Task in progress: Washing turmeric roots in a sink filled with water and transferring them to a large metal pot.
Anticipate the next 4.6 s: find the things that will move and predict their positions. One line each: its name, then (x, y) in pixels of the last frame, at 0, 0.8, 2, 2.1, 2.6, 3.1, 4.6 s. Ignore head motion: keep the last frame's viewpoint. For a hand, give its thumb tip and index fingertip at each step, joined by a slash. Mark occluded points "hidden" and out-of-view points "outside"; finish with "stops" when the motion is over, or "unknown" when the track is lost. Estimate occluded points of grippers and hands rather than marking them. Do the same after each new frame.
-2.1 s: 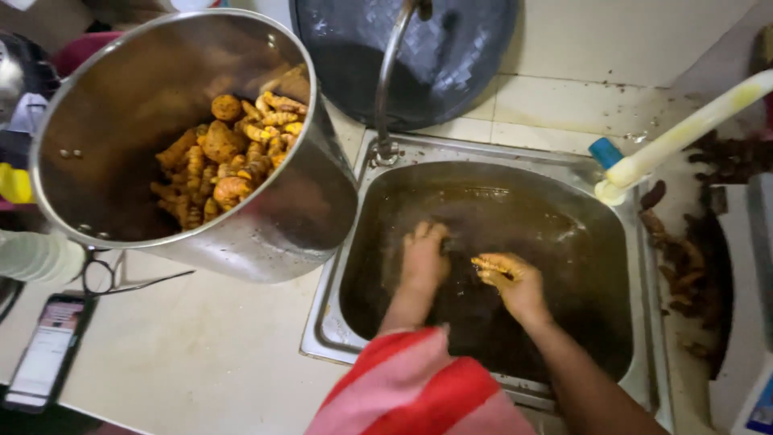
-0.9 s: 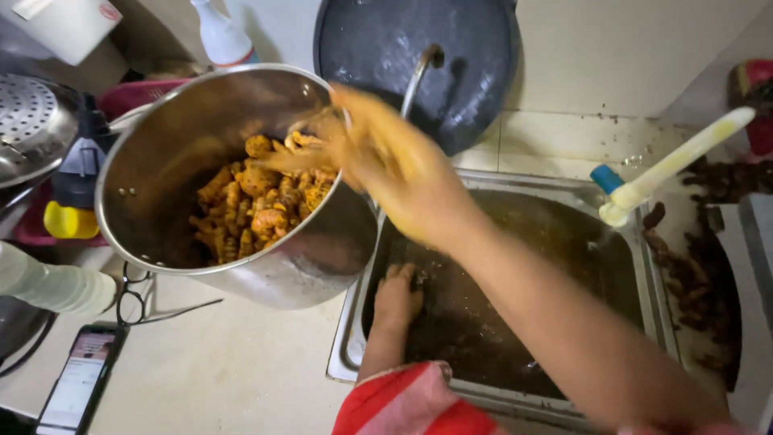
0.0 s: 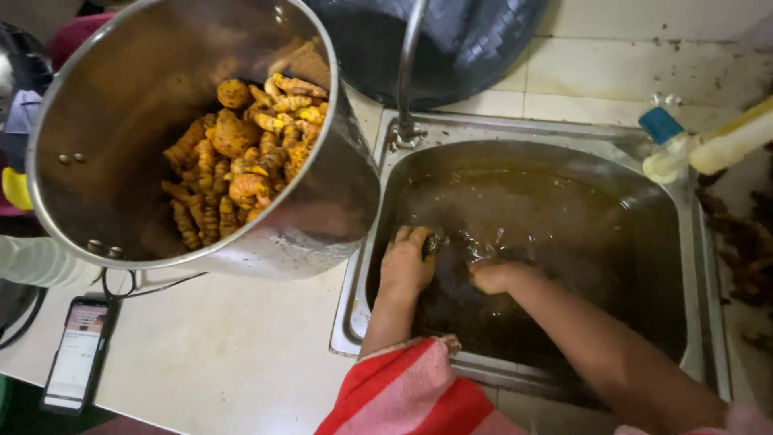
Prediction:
dark scouring pad: (430, 244) hidden (538, 254) (479, 206) (489, 227) (541, 266) (503, 251)
long orange turmeric root: hidden (524, 266) (548, 243) (549, 253) (529, 246) hidden (522, 257)
left hand: (431, 254)/(430, 234) (432, 266)/(435, 250) (534, 260)/(535, 240) (484, 236)/(483, 225) (489, 237)/(487, 216) (537, 266)/(544, 253) (514, 258)/(512, 244)
right hand: (472, 277)/(464, 272) (510, 298)/(509, 268) (555, 232)/(539, 238) (565, 231)/(540, 251) (518, 262)/(520, 242) (509, 272)/(512, 258) (520, 265)/(524, 255)

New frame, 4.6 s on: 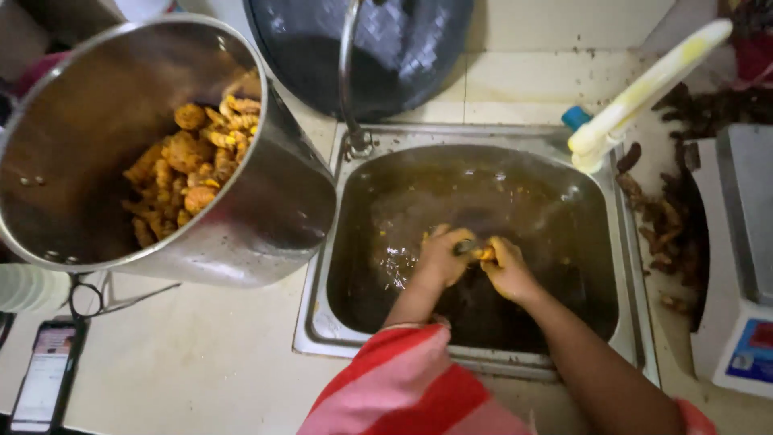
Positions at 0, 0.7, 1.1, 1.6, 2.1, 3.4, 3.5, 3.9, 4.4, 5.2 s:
dark scouring pad: (465, 248) (484, 255) (475, 248) (482, 248) (492, 254) (472, 243) (443, 245) (466, 233) (459, 236) (449, 241)
long orange turmeric root: (486, 254) (490, 254) (493, 255) (495, 252) hidden (498, 248) (498, 243) (490, 255) (498, 245) (500, 250)
left hand: (475, 253)/(473, 241) (479, 260)/(485, 248) (466, 253)/(474, 244) (477, 254)/(483, 242) (490, 253)/(494, 248) (462, 256)/(478, 243) (434, 248)/(442, 237) (472, 241)/(468, 225) (429, 250)/(426, 235) (447, 254)/(446, 235)
right hand: (485, 261)/(487, 252) (489, 258)/(483, 244) (487, 256)/(486, 256) (490, 255)/(485, 245) (489, 258)/(482, 244) (488, 257)/(490, 241) (487, 250)/(490, 243) (490, 238)/(484, 240) (499, 238)/(506, 229) (505, 233)/(501, 253)

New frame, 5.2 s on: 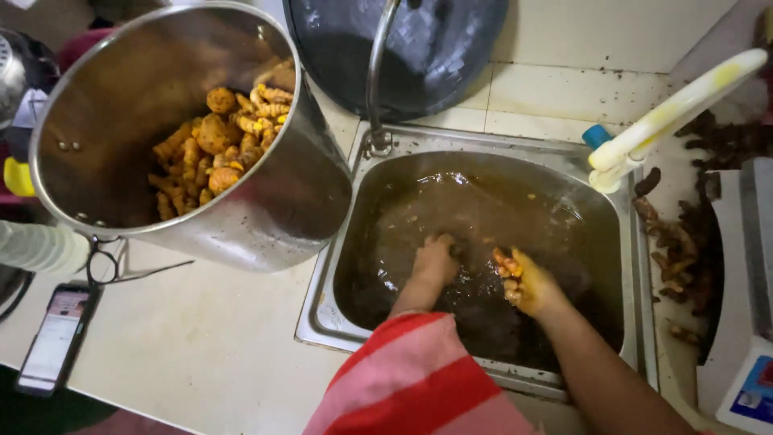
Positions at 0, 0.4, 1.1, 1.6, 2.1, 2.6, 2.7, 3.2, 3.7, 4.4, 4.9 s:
dark scouring pad: (455, 250) (462, 250) (459, 246) (506, 276) (457, 241) (435, 242) (453, 245) (488, 264) (493, 268) (495, 264) (451, 243)
long orange turmeric root: (506, 263) (496, 259) (499, 259) (493, 258) (487, 257) (495, 253) (494, 253) (494, 246) (490, 244) (493, 250) (494, 254)
left hand: (453, 263)/(453, 244) (460, 258)/(468, 244) (461, 257)/(458, 237) (497, 287)/(510, 264) (457, 249)/(456, 232) (434, 254)/(437, 242) (455, 251)/(456, 238) (486, 269)/(487, 252) (482, 273)/(495, 259) (491, 275)/(494, 253) (456, 251)/(451, 235)
right hand: (513, 247)/(507, 267) (500, 252)/(493, 254) (508, 250)/(494, 247) (492, 254)/(485, 259) (485, 267)/(479, 255) (499, 253)/(485, 258) (502, 251)/(487, 257) (493, 252)/(492, 246) (492, 250)/(487, 242) (497, 256)/(494, 252) (503, 251)/(491, 241)

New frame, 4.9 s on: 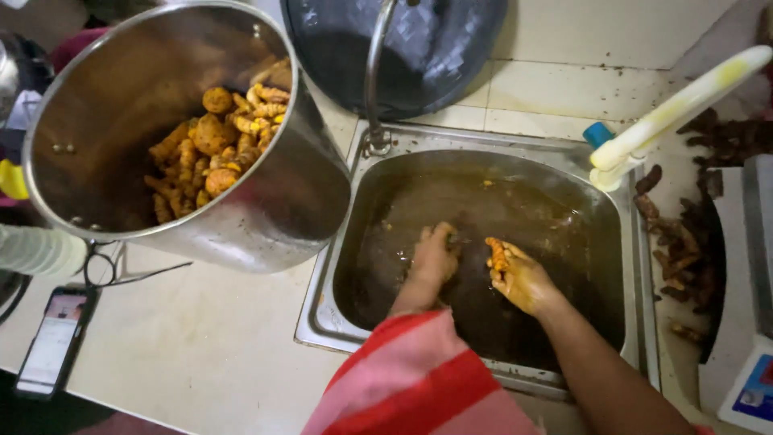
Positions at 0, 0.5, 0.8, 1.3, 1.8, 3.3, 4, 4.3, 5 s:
dark scouring pad: (453, 243) (501, 278) (439, 248) (442, 249) (503, 275) (442, 252) (497, 276) (502, 282) (457, 255)
left hand: (457, 251)/(453, 234) (499, 280)/(507, 271) (432, 256)/(438, 241) (440, 254)/(444, 243) (497, 282)/(499, 267) (443, 259)/(442, 244) (481, 280)/(502, 264) (486, 279)/(504, 255) (456, 264)/(456, 247)
right hand: (505, 250)/(493, 241) (501, 254)/(489, 247) (497, 258)/(486, 252) (501, 257)/(489, 252) (507, 239)/(497, 255) (504, 243)/(490, 251) (503, 245)/(492, 245) (497, 252)/(498, 245) (515, 239)/(507, 236)

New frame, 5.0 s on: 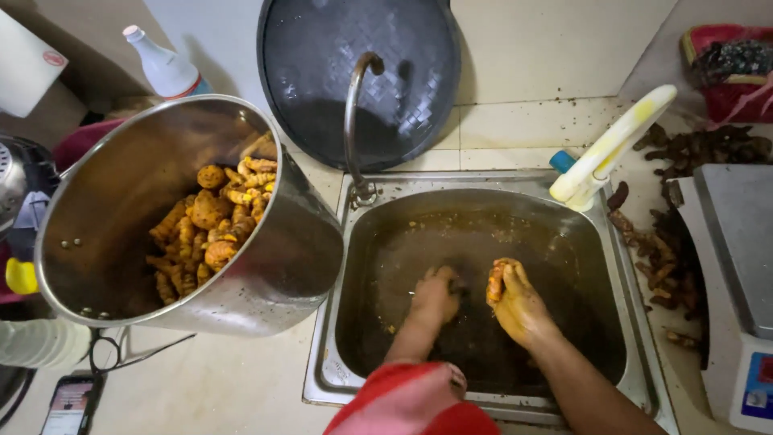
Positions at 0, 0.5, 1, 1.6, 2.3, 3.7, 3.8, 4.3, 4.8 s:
dark scouring pad: (457, 288) (487, 277) (437, 291) (408, 276) (413, 287) hidden hidden (424, 294) (488, 288)
long orange turmeric root: (495, 284) (491, 292) (411, 235) (220, 216) stops
handful of small turmeric pieces: hidden hidden hidden hidden hidden hidden (479, 327) (486, 298) (491, 300)
left hand: (456, 296)/(454, 280) (485, 287)/(485, 269) (435, 304)/(437, 286) (408, 285)/(406, 270) (414, 294)/(413, 278) (448, 336)/(437, 334) (456, 332)/(451, 339) (435, 300)/(429, 289) (481, 300)/(482, 272)
right hand: (508, 265)/(499, 263) (497, 268)/(489, 267) (405, 220)/(392, 209) (487, 224)/(478, 223) (473, 284)/(482, 295) (481, 350)/(478, 348) (461, 329)/(479, 330) (487, 296)/(480, 287) (486, 273)/(477, 276)

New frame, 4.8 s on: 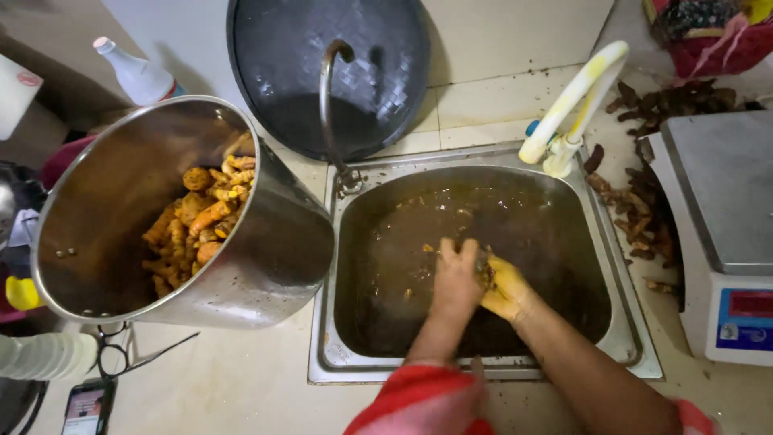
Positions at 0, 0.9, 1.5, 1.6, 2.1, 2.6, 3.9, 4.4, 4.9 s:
dark scouring pad: (482, 263) (432, 252) (482, 272) (457, 266) (436, 263) (477, 269) (460, 257) (457, 261) (472, 263)
handful of small turmeric pieces: (487, 275) (476, 262) (484, 250) (479, 249) (478, 246) (481, 288) (478, 272) (474, 274) (479, 289)
left hand: (476, 275)/(474, 249) (434, 262)/(435, 249) (472, 282)/(479, 261) (445, 276)/(454, 260) (432, 277)/(434, 256) (473, 291)/(474, 259) (445, 268)/(454, 248) (443, 263)/(449, 247) (461, 278)/(463, 252)
right hand: (479, 250)/(471, 253) (474, 262)/(473, 250) (482, 245)/(477, 243) (483, 244)/(478, 243) (485, 243)/(477, 237) (471, 275)/(466, 264) (474, 262)/(468, 259) (471, 262)/(465, 265) (475, 265)/(464, 266)

